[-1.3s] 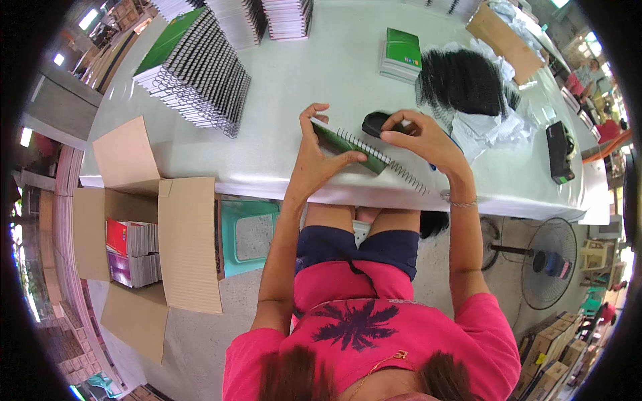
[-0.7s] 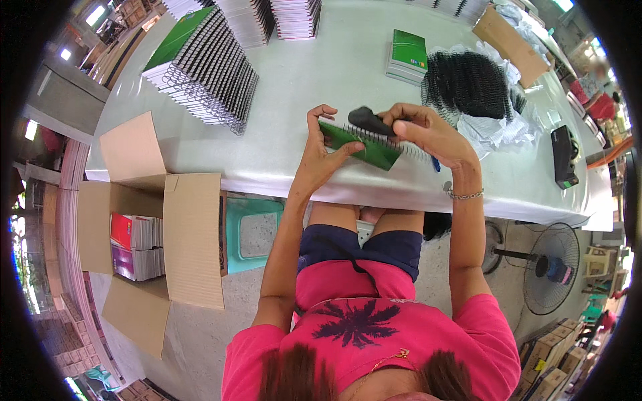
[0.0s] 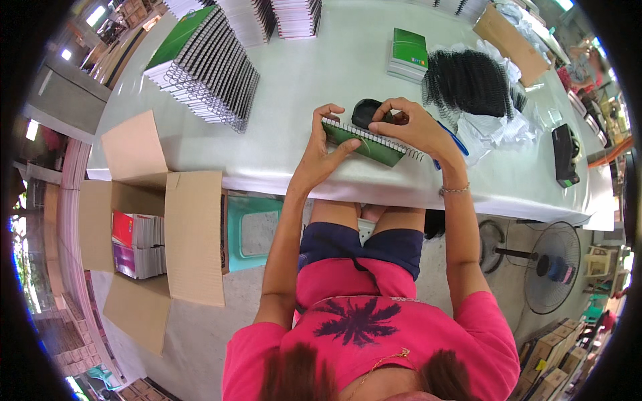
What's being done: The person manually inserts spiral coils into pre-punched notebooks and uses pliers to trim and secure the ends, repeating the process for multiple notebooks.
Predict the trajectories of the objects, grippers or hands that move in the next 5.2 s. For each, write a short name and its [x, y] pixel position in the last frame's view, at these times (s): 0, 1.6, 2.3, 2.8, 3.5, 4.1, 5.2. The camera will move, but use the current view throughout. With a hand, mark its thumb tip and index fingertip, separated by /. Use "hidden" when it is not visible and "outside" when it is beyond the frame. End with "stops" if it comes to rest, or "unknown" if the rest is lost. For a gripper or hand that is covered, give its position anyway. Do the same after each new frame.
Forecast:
green notebook: [365, 145] [364, 135] [172, 38] [178, 34] stops
green notebook: [409, 48] [409, 48] [409, 48] [409, 48] [357, 112] [345, 151] [347, 150]
black spiral coil: [371, 137] [366, 120] [192, 38] stops
blue-handled pliers: [449, 138] [372, 178] [434, 123] [444, 129] stops
left hand: [359, 144]/[337, 109] [332, 142]/[334, 128] [141, 48]/[137, 57] [140, 50]/[127, 60] [368, 102]/[367, 93] [334, 148]/[348, 138] [377, 156]/[361, 139]
right hand: [372, 131]/[378, 125] [367, 163]/[361, 154] [424, 129]/[426, 118] [407, 69]/[408, 58] [397, 166]/[394, 155] [505, 102]/[516, 109] [405, 152]/[405, 142]

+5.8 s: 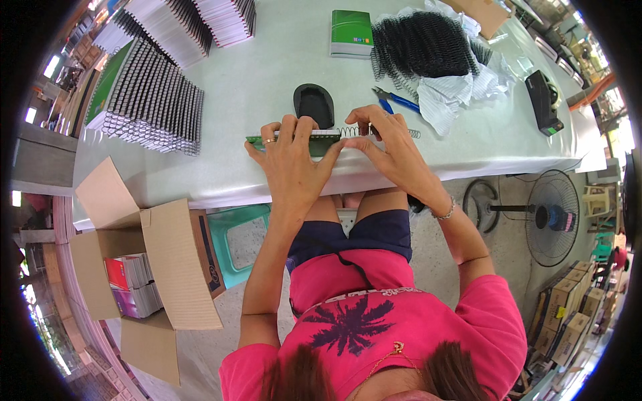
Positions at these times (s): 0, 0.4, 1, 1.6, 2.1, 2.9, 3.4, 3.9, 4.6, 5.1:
green notebook: [309, 143] [299, 138] [285, 151] [301, 143] [302, 142] [300, 144] [294, 137] [299, 147] [303, 149] [304, 150]
black spiral coil: [376, 131] [376, 124] [364, 138] [376, 147] [375, 150] [371, 159] [361, 155] [358, 162] [358, 161] [348, 160]
black rubber heel-shaped pad: [314, 104] [314, 104] [314, 94] [339, 103] [350, 129] [347, 133] [343, 130] [337, 135] [333, 118] [312, 130]
left hand: [336, 143]/[313, 131] [314, 136]/[287, 117] [292, 152]/[261, 142] [317, 147]/[266, 123] [320, 149]/[265, 125] [320, 150]/[268, 120] [322, 154]/[262, 115] [323, 155]/[268, 122] [324, 159]/[268, 126] [327, 159]/[270, 124]
right hand: [353, 136]/[354, 132] [345, 129]/[347, 122] [334, 105]/[331, 97] [351, 121]/[349, 107] [363, 129]/[364, 133] [358, 140]/[362, 138] [365, 142]/[366, 143] [358, 135]/[354, 137] [341, 130]/[350, 123] [331, 142]/[336, 131]

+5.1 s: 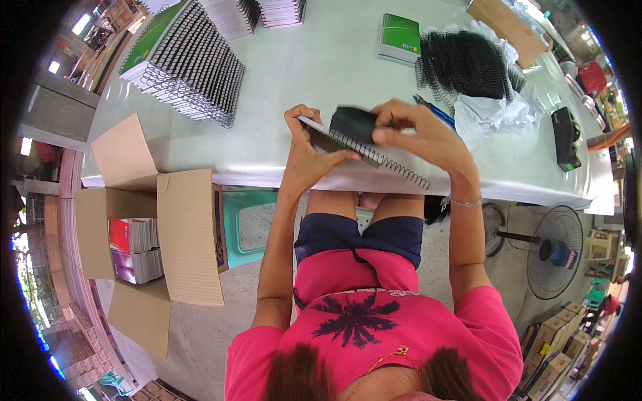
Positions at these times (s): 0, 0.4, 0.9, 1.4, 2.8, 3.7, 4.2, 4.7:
green notebook: [336, 143] [338, 144] [338, 147] [344, 143] [353, 130] [363, 124] [360, 122] outside
black spiral coil: [381, 159] [378, 158] [369, 157] [360, 143] [371, 114] [365, 112] [359, 110] outside
black rubber heel-shaped pad: [355, 124] [363, 112] [341, 129] [347, 106] stops
blue-handled pliers: [433, 110] [433, 110] [433, 110] [433, 110] [366, 141] [342, 164] [350, 180] [423, 110]
left hand: [361, 155]/[311, 111] [360, 158]/[313, 113] [360, 157]/[314, 101] [360, 157]/[310, 93] [330, 129]/[322, 123] [325, 140]/[330, 118] [327, 139]/[330, 117] [129, 18]/[136, 16]
right hand: [372, 139]/[377, 130] [366, 128]/[373, 117] [361, 132]/[368, 130] [358, 121]/[369, 117] [358, 155]/[365, 124] [338, 174]/[342, 145] [353, 162]/[338, 158] [413, 113]/[413, 96]

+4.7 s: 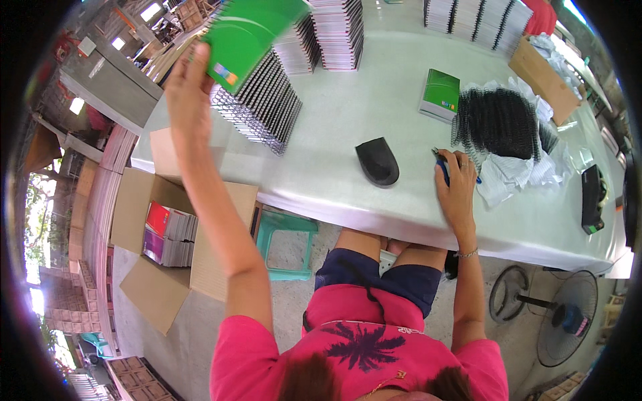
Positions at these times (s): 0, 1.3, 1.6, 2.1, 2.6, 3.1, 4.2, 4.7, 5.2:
green notebook: [251, 35] [222, 61] stops
green notebook: [442, 90] [442, 90] [442, 90] [442, 90] [442, 90] [442, 90] [440, 88] [402, 78] [377, 165]
black spiral coil: [215, 17] [233, 68] stops
blue-handled pliers: [444, 166] [441, 164] [441, 164] [442, 164] [445, 165] [449, 165] [465, 169] stops
left hand: [203, 45]/[208, 42] [257, 31]/[258, 47] [254, 35]/[261, 50] [261, 54]/[259, 51] [256, 53]/[257, 50] [291, 48]/[296, 34] [424, 103]/[411, 92] [391, 79]/[388, 69] [348, 157]/[364, 146]
right hand: [441, 168]/[443, 152] [438, 175]/[441, 158] [437, 175]/[440, 157] [436, 176]/[440, 157] [436, 177]/[440, 157] [429, 173]/[437, 156] [447, 110]/[445, 100] [450, 104]/[447, 95] [536, 146]/[545, 147]

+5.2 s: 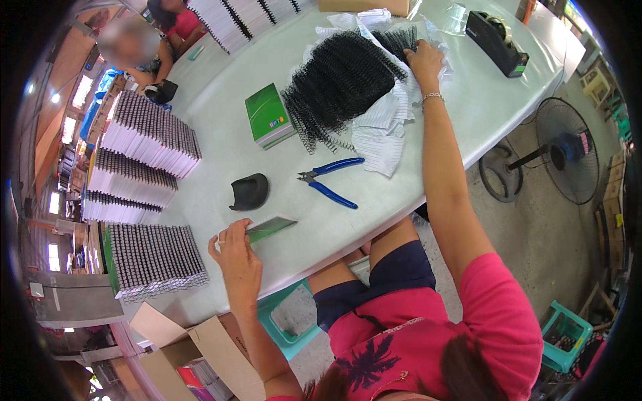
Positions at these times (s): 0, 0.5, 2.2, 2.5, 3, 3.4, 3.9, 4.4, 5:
black spiral coil: hidden hidden [320, 198] [317, 198] [300, 197] [304, 200] [323, 211] [325, 210] [334, 214]
black rubber heel-shaped pad: [250, 191] [250, 191] [250, 191] [250, 191] [250, 191] [250, 191] [265, 203] [263, 200] [285, 220]
left hand: [244, 243]/[247, 224] [290, 221]/[260, 222] [297, 213]/[277, 211] [296, 210]/[277, 208] [283, 213]/[248, 211] [283, 215]/[250, 219] [291, 230]/[242, 230] stops
right hand: [407, 51]/[416, 44] [426, 31]/[435, 22] [307, 209]/[293, 204] [301, 208]/[295, 204] [286, 209]/[286, 203] [277, 204]/[277, 197] [276, 201]/[276, 188] [278, 204]/[286, 197] [294, 219]/[311, 212]

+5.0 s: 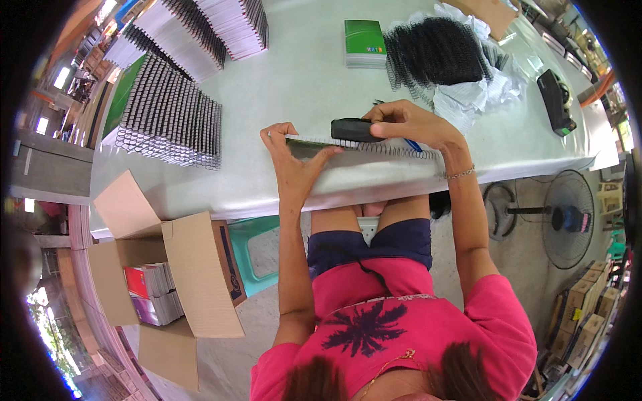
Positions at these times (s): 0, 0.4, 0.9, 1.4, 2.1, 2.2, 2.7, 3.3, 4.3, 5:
green notebook: [319, 146] [323, 146] [324, 143] [311, 144] [313, 147] [314, 145] [325, 150] [324, 153] [337, 141] [342, 130]
black spiral coil: [393, 150] [394, 156] [393, 149] [385, 155] [380, 152] [374, 150] [356, 152] [357, 153] [345, 128] [342, 119]
black rubber heel-shaped pad: [356, 129] [358, 127] [360, 121] [344, 131] [337, 133] [332, 127] [353, 105] [319, 134] [322, 119] [322, 119]
blue-handled pliers: [411, 143] [411, 143] [411, 143] [411, 143] [411, 143] [411, 143] [411, 143] [411, 143] [418, 102] [316, 174]
left hand: [339, 148]/[292, 129] [341, 147]/[293, 126] [341, 146]/[293, 127] [342, 148]/[296, 127] [343, 153]/[300, 131] [340, 151]/[300, 130] [342, 156]/[295, 123] [343, 157]/[297, 117] [307, 138]/[307, 131] [304, 153]/[308, 132]
right hand: [368, 132]/[377, 137] [363, 151]/[371, 134] [370, 122]/[381, 126] [368, 154]/[378, 139] [364, 144]/[370, 146] [351, 140]/[364, 135] [355, 117]/[373, 110] [338, 145]/[351, 135] [404, 115]/[423, 87] [322, 184]/[322, 155]

